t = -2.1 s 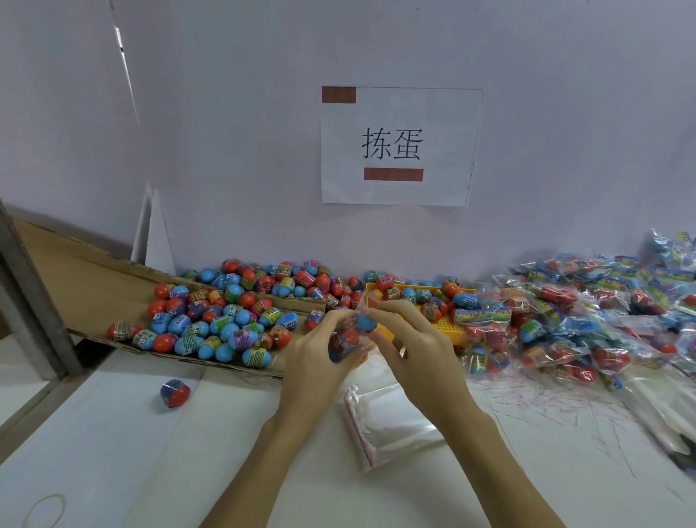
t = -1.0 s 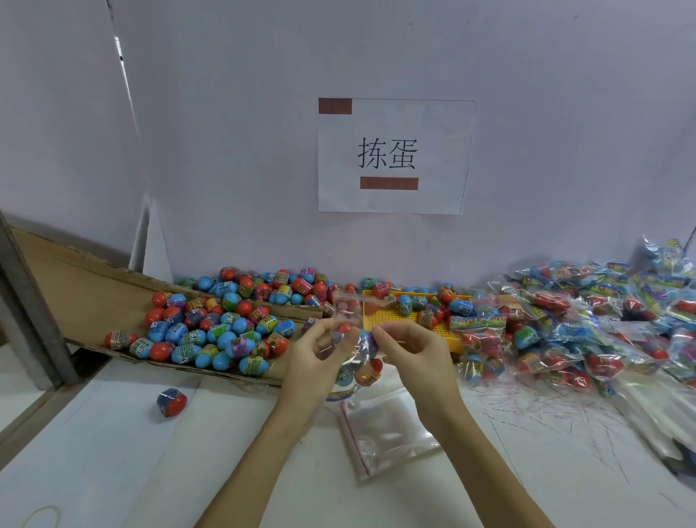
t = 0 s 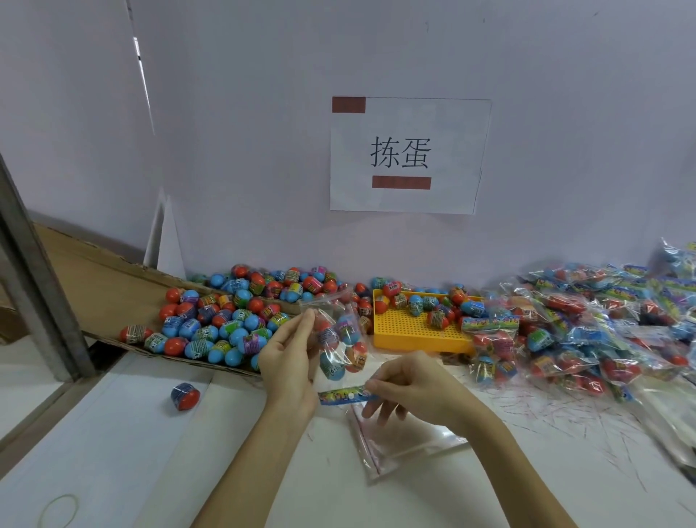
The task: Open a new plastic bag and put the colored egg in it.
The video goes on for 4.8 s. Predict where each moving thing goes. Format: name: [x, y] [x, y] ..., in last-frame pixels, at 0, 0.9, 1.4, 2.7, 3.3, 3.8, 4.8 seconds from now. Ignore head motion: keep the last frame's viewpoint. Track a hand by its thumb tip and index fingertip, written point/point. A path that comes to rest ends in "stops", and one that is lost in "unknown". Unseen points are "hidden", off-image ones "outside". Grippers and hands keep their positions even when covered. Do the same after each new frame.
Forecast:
clear plastic bag filled with four colored eggs: [341, 351] [367, 367] [366, 374] [376, 395] [376, 398] [378, 401] [340, 357]
left hand: [313, 315]/[314, 312] [337, 327]/[343, 331] [358, 327]/[364, 318] [375, 341]/[377, 340] [374, 344]/[377, 341] [378, 346]/[380, 344] [328, 315]/[337, 309]
right hand: [367, 381]/[364, 394] [399, 334]/[390, 325] [373, 338]/[372, 315] [383, 333]/[380, 334] [382, 341]/[383, 343] [383, 344]/[388, 349] [451, 334]/[460, 352]

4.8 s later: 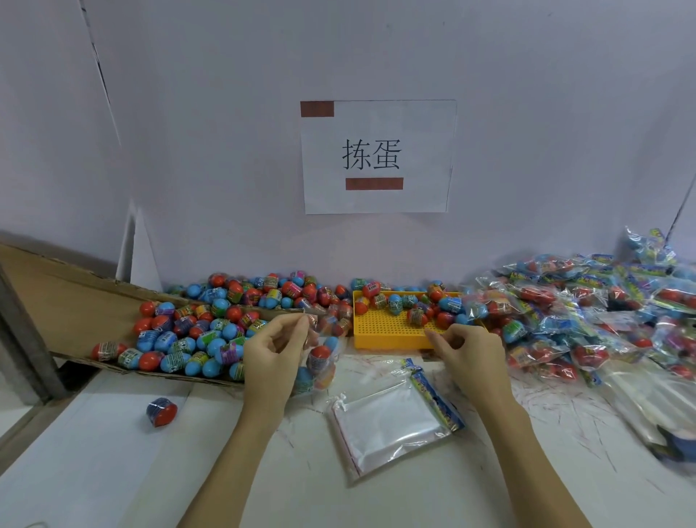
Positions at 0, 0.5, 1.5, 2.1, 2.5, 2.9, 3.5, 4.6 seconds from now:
clear plastic bag filled with four colored eggs: [316, 361] [329, 368] [339, 374] [344, 375] [355, 372] stops
left hand: [303, 320]/[311, 313] [309, 319]/[318, 313] [313, 324]/[319, 319] [318, 324]/[325, 319] [325, 337]/[323, 328] [324, 336]/[324, 328] [325, 344]/[325, 334] [317, 351]/[325, 340]
right hand: [428, 331]/[437, 348] [417, 337]/[423, 345] [388, 348]/[371, 341] [369, 343]/[365, 342] [379, 336]/[374, 337] [381, 334]/[375, 335] [386, 341]/[380, 331] [392, 346]/[380, 342]

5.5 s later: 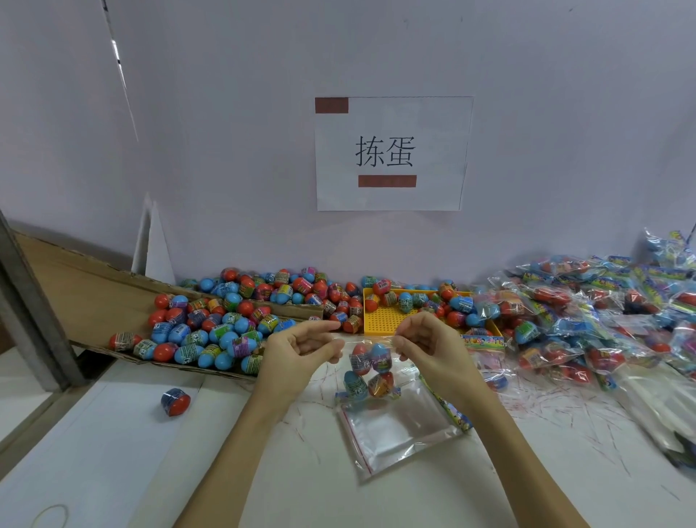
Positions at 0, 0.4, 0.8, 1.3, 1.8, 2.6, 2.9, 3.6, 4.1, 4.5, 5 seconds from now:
clear plastic bag filled with four colored eggs: [369, 371] [365, 372] [367, 373] [351, 354] [360, 359] [360, 359] [368, 362] [371, 364] [364, 343] [364, 341] [361, 347]
left hand: [340, 343]/[338, 325] [342, 341]/[344, 336] [341, 344]/[342, 332] [336, 325]/[338, 322] [334, 323]/[337, 330] [336, 321]/[337, 325] [344, 324]/[353, 335] [354, 327]/[361, 332] [342, 326]/[347, 327] [335, 313]/[347, 320] [330, 314]/[339, 316]
right hand: [395, 342]/[396, 335] [387, 338]/[387, 321] [386, 345]/[383, 348] [393, 326]/[382, 321] [388, 330]/[387, 339] [388, 324]/[383, 332] [391, 322]/[386, 331] [383, 325]/[379, 344] [403, 313]/[382, 327] [395, 319]/[384, 328] [390, 318]/[380, 322]

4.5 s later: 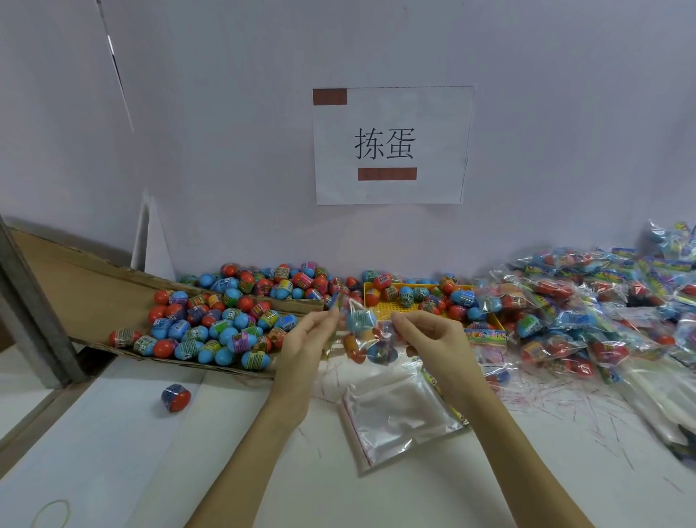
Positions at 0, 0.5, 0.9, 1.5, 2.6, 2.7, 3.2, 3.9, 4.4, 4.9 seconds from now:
clear plastic bag filled with four colored eggs: [364, 335] [362, 342] [368, 350] [369, 334] [358, 357] [355, 355] [353, 355] [341, 329] [352, 345] [351, 332]
left hand: [335, 308]/[347, 314] [330, 308]/[339, 311] [341, 312]/[346, 315] [358, 323]/[336, 314] [360, 327]/[363, 331] [351, 324]/[354, 325] [350, 317]/[354, 319] [325, 317]/[322, 292] [340, 319]/[337, 316] [324, 311]/[329, 312]
right hand: [395, 313]/[384, 322] [390, 312]/[380, 316] [395, 323]/[392, 335] [392, 313]/[389, 320] [398, 310]/[384, 322] [409, 313]/[401, 310] [382, 323]/[379, 317] [380, 330]/[370, 338] [385, 324]/[380, 341] [381, 319]/[363, 337]

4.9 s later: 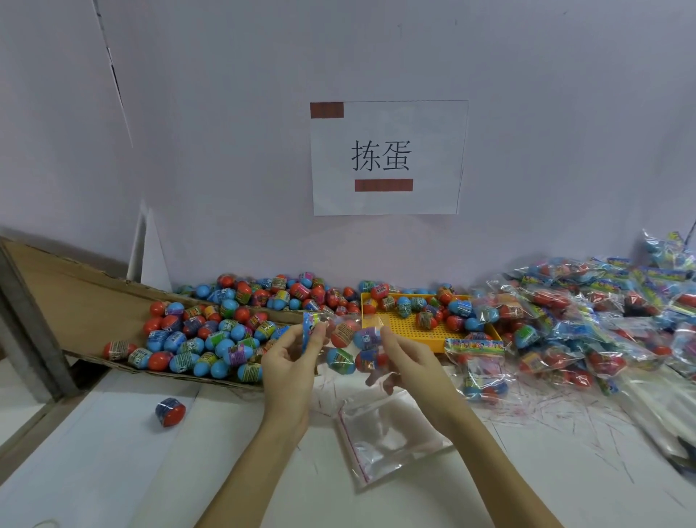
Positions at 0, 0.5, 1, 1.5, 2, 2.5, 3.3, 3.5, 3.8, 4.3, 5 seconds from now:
clear plastic bag filled with four colored eggs: [348, 345] [357, 351] [356, 372] [351, 345] [350, 348] [517, 267] [541, 284] stops
empty clear plastic bag with colorful header: [397, 429] [397, 429] [397, 429] [397, 429] [397, 429] [397, 429] [397, 429] [397, 429] [397, 429] [400, 427] [381, 372]
left hand: [321, 323]/[325, 324] [330, 329]/[320, 309] [342, 331]/[348, 327] [341, 327]/[342, 325] [326, 326]/[343, 325] [324, 322]/[342, 321] [379, 354]/[374, 341] [383, 365]/[378, 343] [361, 360]/[364, 354] [339, 365]/[336, 360] [339, 325]/[356, 336]
right hand: [378, 331]/[360, 349] [382, 330]/[375, 358] [396, 324]/[379, 388] [364, 355]/[359, 335] [373, 344]/[359, 352] [484, 302]/[472, 296] [373, 353]/[375, 337] [373, 349]/[373, 332] [401, 341]/[393, 337] [382, 400]/[384, 386] [384, 345]/[391, 345]

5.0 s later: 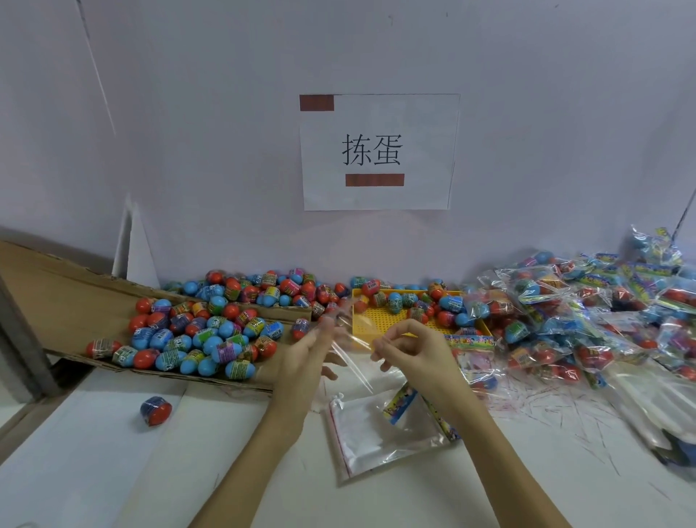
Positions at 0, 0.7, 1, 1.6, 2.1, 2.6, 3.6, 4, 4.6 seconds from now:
empty clear plastic bag with colorful header: [370, 368] [357, 369] [360, 366] [348, 378] [343, 376] [332, 362] [336, 361] [342, 368] [333, 356]
left hand: [328, 321]/[345, 332] [379, 367]/[364, 349] [363, 341]/[344, 306] [354, 348]/[342, 338] [367, 360]/[348, 342] [359, 362]/[340, 325] [361, 365]/[342, 318] [373, 382]/[362, 329] [342, 352]/[329, 333]
right hand: [374, 341]/[381, 341] [357, 327]/[343, 326] [380, 318]/[359, 319] [366, 335]/[364, 328] [364, 350]/[363, 357] [378, 332]/[374, 334] [363, 352]/[350, 347] [348, 355]/[335, 362] [405, 313]/[389, 315]

